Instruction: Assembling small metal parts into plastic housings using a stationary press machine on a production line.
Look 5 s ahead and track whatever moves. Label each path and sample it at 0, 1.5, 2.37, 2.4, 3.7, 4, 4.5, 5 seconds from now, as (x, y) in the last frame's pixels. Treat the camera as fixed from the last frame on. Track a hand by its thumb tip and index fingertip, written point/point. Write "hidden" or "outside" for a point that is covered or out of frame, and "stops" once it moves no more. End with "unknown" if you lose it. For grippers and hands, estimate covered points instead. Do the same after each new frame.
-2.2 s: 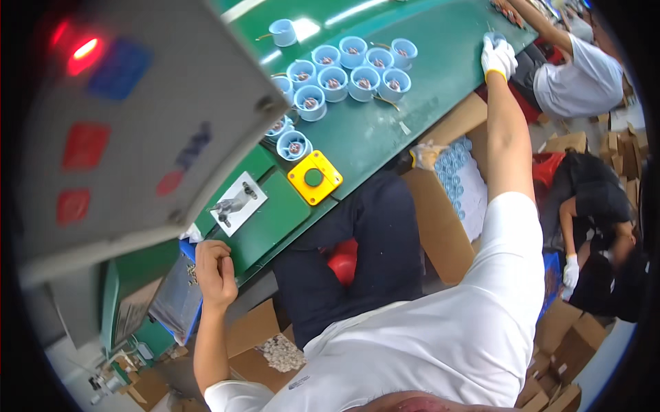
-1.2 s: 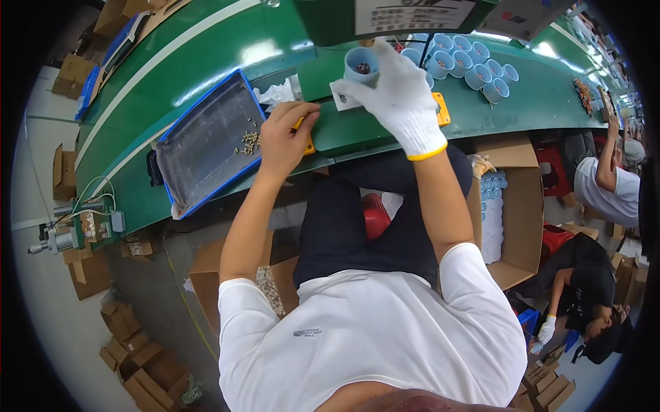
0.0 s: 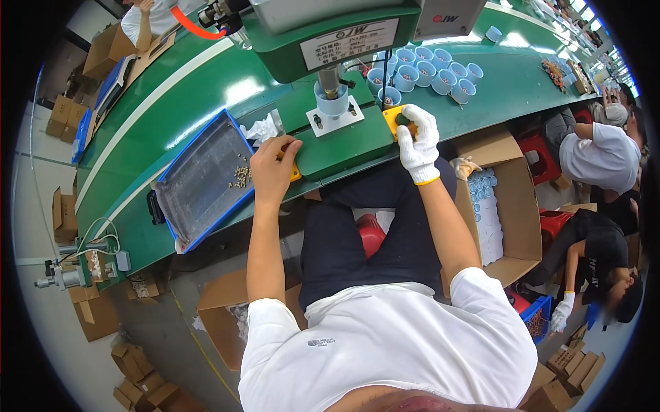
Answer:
light blue plastic housing: hidden hidden (443, 25) (443, 25) (443, 25) (445, 27) (453, 25) (482, 26)
left hand: (296, 144)/(291, 141) (330, 95)/(319, 85) (325, 95)/(317, 89) (324, 95)/(316, 89) (269, 153)/(260, 144) (250, 177)/(247, 181) (239, 188)/(234, 192) (220, 213)/(211, 217)
right hand: (400, 128)/(405, 111) (398, 128)/(402, 116) (397, 130)/(401, 119) (396, 130)/(401, 119) (468, 35)/(485, 37) (448, 30)/(453, 21) (448, 28)/(454, 24) (502, 28)/(520, 34)

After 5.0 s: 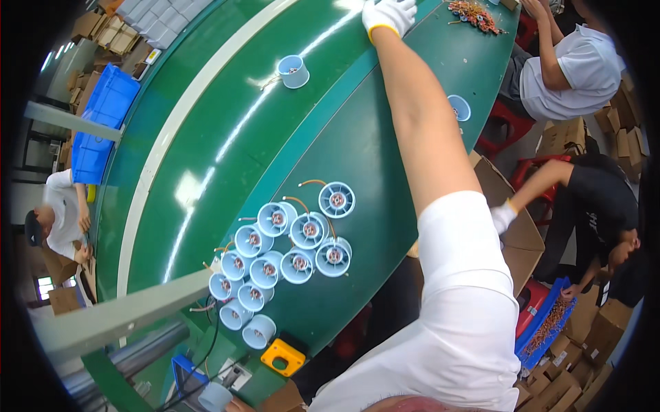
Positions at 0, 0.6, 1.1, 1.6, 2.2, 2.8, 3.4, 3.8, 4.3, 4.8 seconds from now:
left hand: (229, 394)/(226, 394) (248, 407)/(242, 402) (247, 407)/(240, 404) unknown
right hand: outside outside outside outside (344, 2)/outside (306, 352)/(294, 338) (283, 361)/(271, 359) (288, 344)/(277, 344) (290, 334)/(277, 337) (287, 359)/(274, 341)

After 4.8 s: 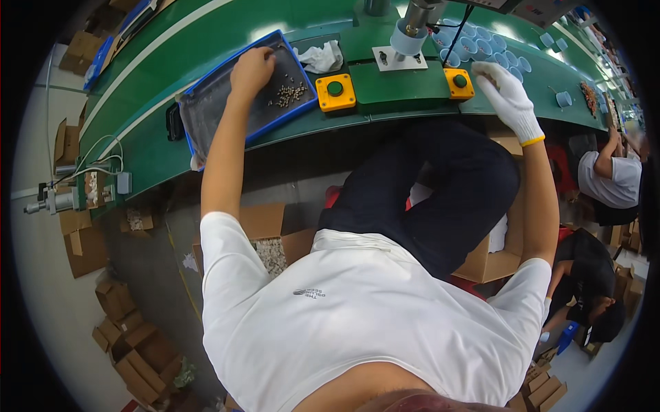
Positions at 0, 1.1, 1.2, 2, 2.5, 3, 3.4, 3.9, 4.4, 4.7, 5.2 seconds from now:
light blue plastic housing: (407, 39) (407, 39) (407, 39) (407, 39) (434, 39) (548, 107) (542, 88) stops
left hand: (275, 58)/(272, 51) (237, 126)/(235, 119) (235, 135)/(234, 125) (212, 160)/(209, 158) (280, 123)/(277, 122) (353, 97)/(349, 98) (347, 112)/(342, 112) (331, 104)/(324, 106) (322, 99)/(316, 101) (321, 98)/(316, 101) (310, 108)/(304, 113)
right hand: (480, 78)/(474, 67) (484, 83)/(477, 72) (476, 88)/(468, 76) (477, 91)/(469, 81) (427, 64)/(449, 31) (542, 105)/(551, 103) (545, 96)/(559, 85) unknown

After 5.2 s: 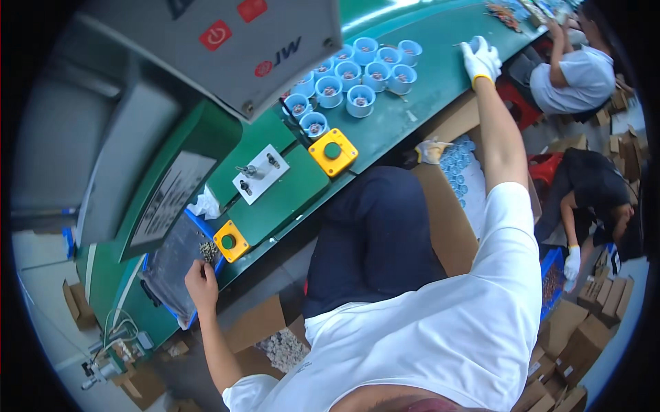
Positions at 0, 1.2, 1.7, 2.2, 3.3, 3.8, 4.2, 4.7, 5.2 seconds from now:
light blue plastic housing: (476, 46) (233, 185) (232, 174) (233, 167) (237, 172) stops
left hand: (205, 263)/(205, 267) (205, 256)/(205, 257) (207, 256)/(207, 257) (207, 255)/(206, 256) (208, 257)/(208, 258) (246, 250)/(242, 247) (224, 214)/(225, 216) (239, 200)/(235, 198) (239, 203)/(234, 199)
right hand: (464, 45)/(482, 40) (248, 197)/(232, 154) (247, 184)/(234, 146) (245, 179)/(238, 133) (313, 31)/(322, 29) (349, 153)/(346, 140) (325, 147)/(323, 134) (332, 154)/(325, 142) (328, 156)/(324, 143)

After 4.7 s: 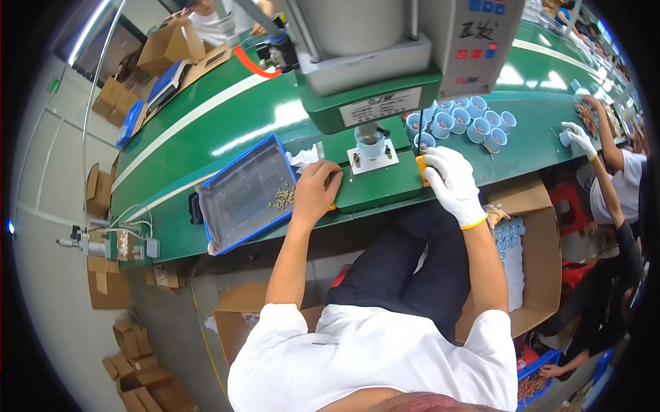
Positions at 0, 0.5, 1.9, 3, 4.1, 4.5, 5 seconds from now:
light blue plastic housing: (370, 143) (370, 143) (370, 143) (370, 143) (370, 143) (370, 143) (404, 132)
left hand: (338, 173)/(335, 170) (339, 174)/(336, 170) (313, 197)/(308, 192) (302, 195)/(304, 188) (278, 171)/(278, 165) (281, 177)/(279, 174) (268, 188)/(268, 188)
right hand: (430, 170)/(428, 160) (426, 171)/(427, 160) (423, 170)/(428, 170) (425, 158)/(427, 158) (431, 160)/(426, 155) (428, 162)/(424, 157) (393, 130)/(406, 117)

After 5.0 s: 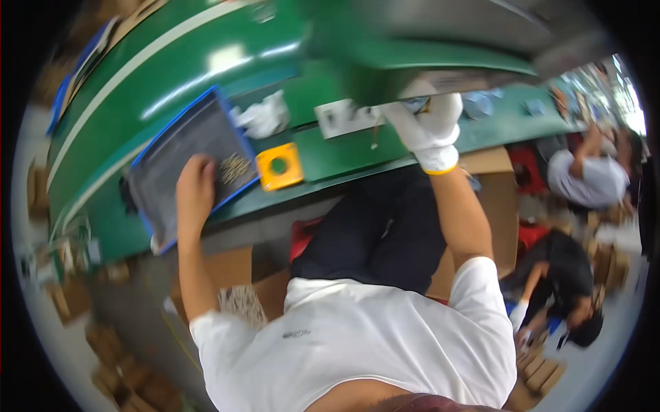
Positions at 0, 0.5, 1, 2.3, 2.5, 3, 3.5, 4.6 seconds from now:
light blue plastic housing: (415, 104) hidden hidden hidden (484, 59) stops
light blue plastic housing: (534, 107) (534, 107) (540, 115) (416, 88) (358, 87) (367, 96) stops
left hand: (214, 160)/(213, 159) (217, 160)/(216, 162) (203, 166)/(201, 168) (227, 159)/(226, 156) (225, 156)/(223, 152) (260, 146)/(255, 137) (288, 128)/(287, 120) (365, 88)/(349, 76)
right hand: (390, 94)/(409, 81) (426, 38)/(432, 36) (529, 109)/(543, 113) (352, 99)/(372, 95) (356, 107)/(374, 87) (401, 119)/(410, 131) (423, 128)/(422, 129) (433, 127)/(428, 118)

